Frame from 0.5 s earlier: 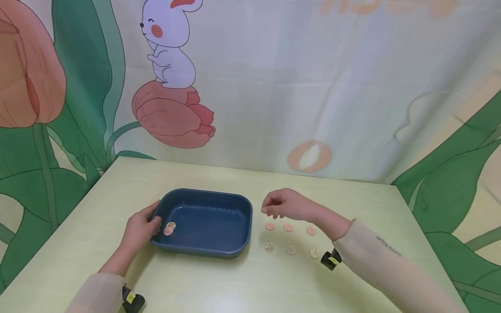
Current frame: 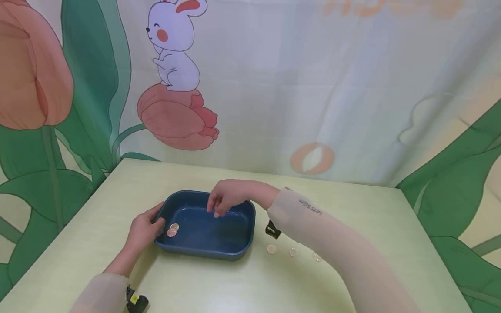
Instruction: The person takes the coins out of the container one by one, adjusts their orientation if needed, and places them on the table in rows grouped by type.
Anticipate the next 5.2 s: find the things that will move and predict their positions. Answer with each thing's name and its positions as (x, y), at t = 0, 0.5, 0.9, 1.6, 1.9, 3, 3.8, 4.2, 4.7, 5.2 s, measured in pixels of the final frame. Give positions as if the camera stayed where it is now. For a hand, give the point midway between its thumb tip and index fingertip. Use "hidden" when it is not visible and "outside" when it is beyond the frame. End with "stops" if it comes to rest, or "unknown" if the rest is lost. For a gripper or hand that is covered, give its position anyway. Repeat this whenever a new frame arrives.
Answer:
copper coin: (171, 232) (171, 232) (171, 232) (172, 231) (173, 232) (218, 205) (302, 212) (332, 222) (351, 233) (359, 237)
right hand: (215, 208) (186, 218) (179, 223) (180, 225) (180, 223) (222, 199) (299, 207) (327, 219) (346, 226) (353, 230)

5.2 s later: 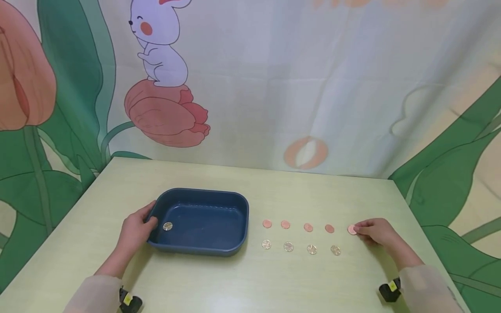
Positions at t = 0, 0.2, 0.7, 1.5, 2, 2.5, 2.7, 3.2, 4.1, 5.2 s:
gold coin: (168, 226) (168, 226) (168, 226) (168, 226) (168, 226) (168, 226) (168, 226) (168, 226) (167, 227) (204, 205)
right hand: (347, 223) (347, 223) (347, 223) (344, 215) (285, 195) (227, 199) (210, 202) (184, 210) (174, 220) (208, 199)

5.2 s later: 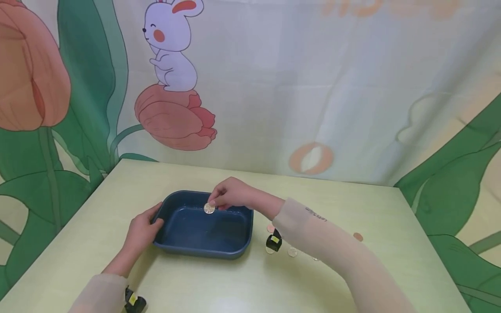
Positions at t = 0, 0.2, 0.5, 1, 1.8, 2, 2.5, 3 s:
gold coin: (209, 208) (233, 211) (278, 222) (340, 238) (366, 258) stops
right hand: (213, 201) (235, 205) (277, 215) (334, 229) (358, 246) (358, 247) (359, 246) (360, 243)

